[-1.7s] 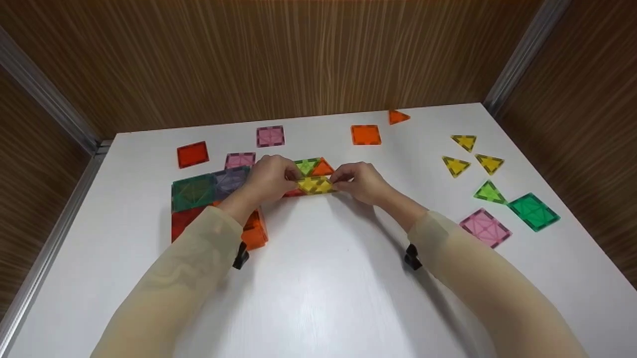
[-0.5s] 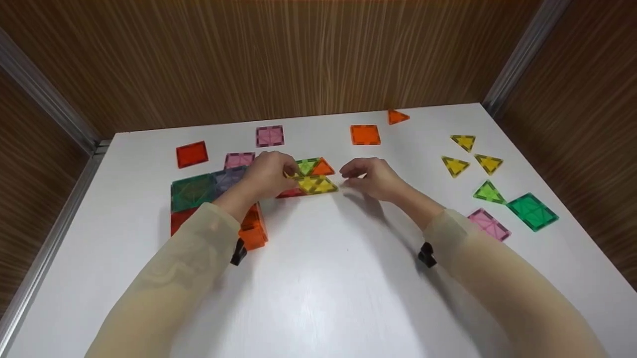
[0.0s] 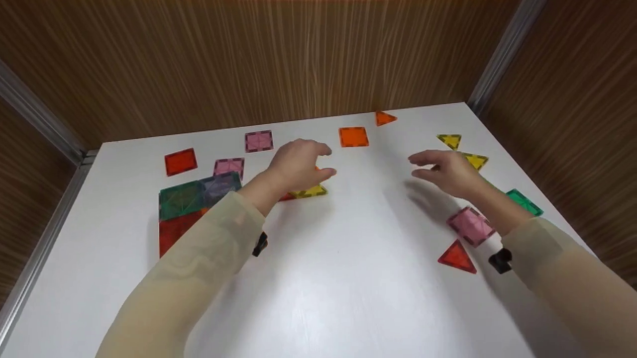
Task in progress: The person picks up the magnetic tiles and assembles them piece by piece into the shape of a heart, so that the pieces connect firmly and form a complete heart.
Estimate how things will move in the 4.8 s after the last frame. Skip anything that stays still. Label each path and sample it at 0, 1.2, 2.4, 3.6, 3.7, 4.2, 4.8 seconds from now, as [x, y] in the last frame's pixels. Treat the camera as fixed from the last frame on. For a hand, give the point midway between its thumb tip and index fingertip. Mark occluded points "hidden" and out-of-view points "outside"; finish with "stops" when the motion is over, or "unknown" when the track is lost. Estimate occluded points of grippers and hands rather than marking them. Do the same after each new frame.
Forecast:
light green triangle tile: hidden [475, 189] [438, 195] [341, 241] [336, 245] [329, 250] [330, 250]
left hand: [339, 162] [475, 200] [438, 208] [339, 266] [335, 270] unknown
right hand: [415, 166] [487, 200] [452, 206] [362, 256] [357, 259] [349, 263] [379, 189]

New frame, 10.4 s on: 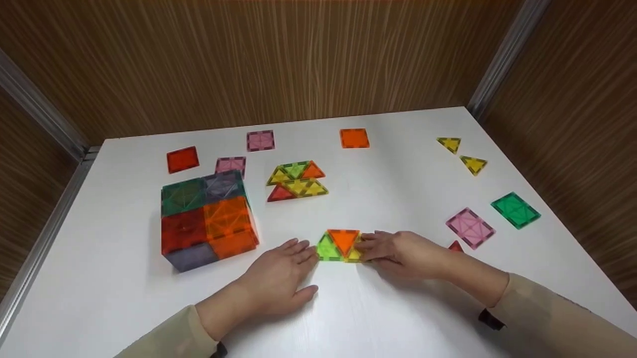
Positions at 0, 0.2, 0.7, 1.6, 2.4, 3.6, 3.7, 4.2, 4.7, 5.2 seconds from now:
light green triangle tile: [328, 249] [329, 249] [328, 248] [326, 249] [297, 215] [292, 215] stops
orange triangle tile: [343, 241] [343, 240] [344, 239] [342, 239] [313, 206] [307, 207] stops
yellow triangle tile: [358, 251] [358, 251] [359, 250] [358, 248] [327, 211] stops
left hand: [325, 268] [329, 259] [340, 239] [338, 238] [309, 204] stops
right hand: [370, 260] [367, 252] [363, 242] [359, 239] [334, 204] [327, 203] [328, 203] [325, 203] [327, 202] [349, 197]

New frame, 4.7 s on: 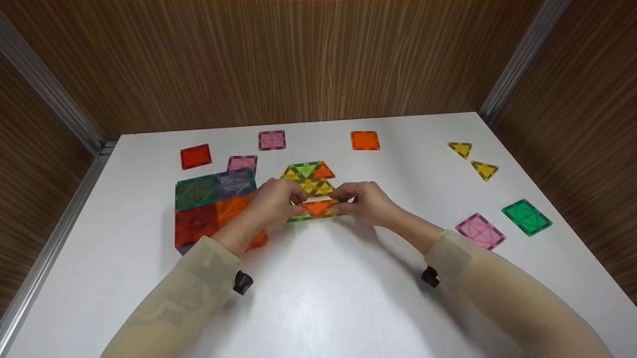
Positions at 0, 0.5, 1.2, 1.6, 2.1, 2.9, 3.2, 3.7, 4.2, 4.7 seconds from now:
red triangle tile: [466, 254] [466, 254] [466, 254] [474, 257] [467, 256] [396, 259] [371, 260] [341, 256] [330, 254] [330, 255]
left hand: [312, 206] [316, 202] [411, 257] [452, 285] [450, 285] [385, 275] [360, 275] [334, 272] [324, 268] [325, 269]
right hand: [337, 202] [359, 198] [448, 235] [468, 257] [467, 261] [407, 268] [383, 268] [357, 267] [347, 265] [346, 265]

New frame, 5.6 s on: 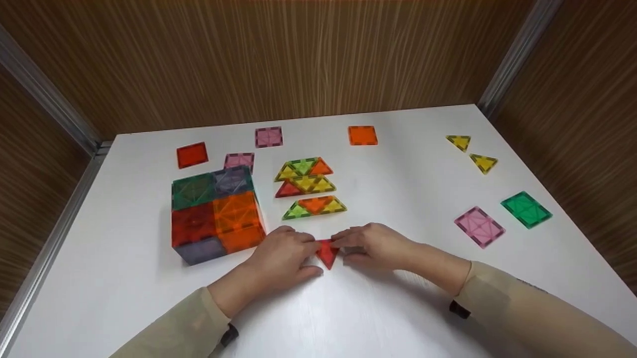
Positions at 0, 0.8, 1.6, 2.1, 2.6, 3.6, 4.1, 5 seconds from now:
yellow triangle tile: [484, 162] [484, 162] [484, 162] [484, 162] [482, 161] [383, 212] [369, 224] [369, 225]
right hand: [343, 251] [341, 252] [345, 244] [425, 172] [471, 169] [393, 227] [378, 224] [376, 223]

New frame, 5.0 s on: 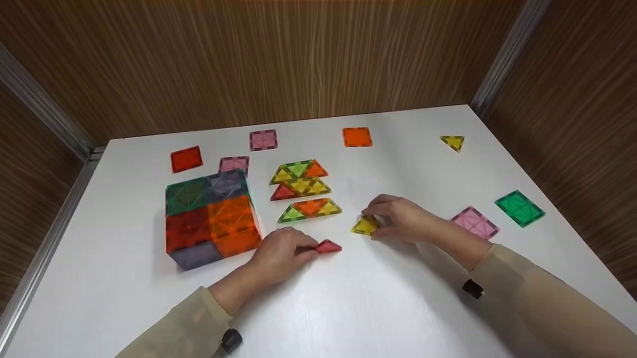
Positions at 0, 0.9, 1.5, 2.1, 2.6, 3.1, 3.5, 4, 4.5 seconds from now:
yellow triangle tile: [364, 227] [356, 236] [343, 240] stops
yellow triangle tile: [453, 142] [453, 142] [453, 142] [453, 142] [453, 142] [453, 142] [452, 140] [447, 144] [403, 178]
right hand: [371, 224] [363, 236] [352, 240] [351, 241] [366, 231] [431, 156] [447, 149] [444, 158] [414, 198]

